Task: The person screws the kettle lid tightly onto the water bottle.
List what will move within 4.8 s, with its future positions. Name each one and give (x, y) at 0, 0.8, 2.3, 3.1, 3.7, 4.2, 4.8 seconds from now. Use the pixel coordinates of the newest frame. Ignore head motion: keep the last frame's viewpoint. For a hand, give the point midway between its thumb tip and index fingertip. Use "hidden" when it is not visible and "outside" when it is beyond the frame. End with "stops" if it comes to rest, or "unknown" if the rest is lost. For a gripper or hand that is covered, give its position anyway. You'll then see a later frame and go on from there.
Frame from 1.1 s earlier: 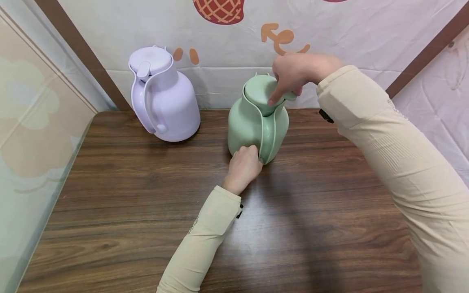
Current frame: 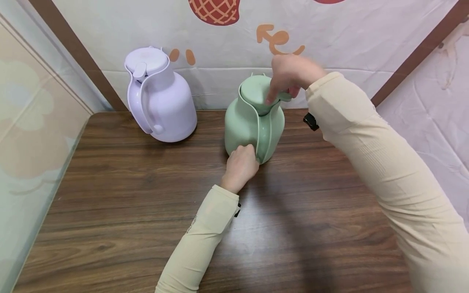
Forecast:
right hand: (264, 98) (261, 99) (252, 96) (250, 96) (248, 95) stops

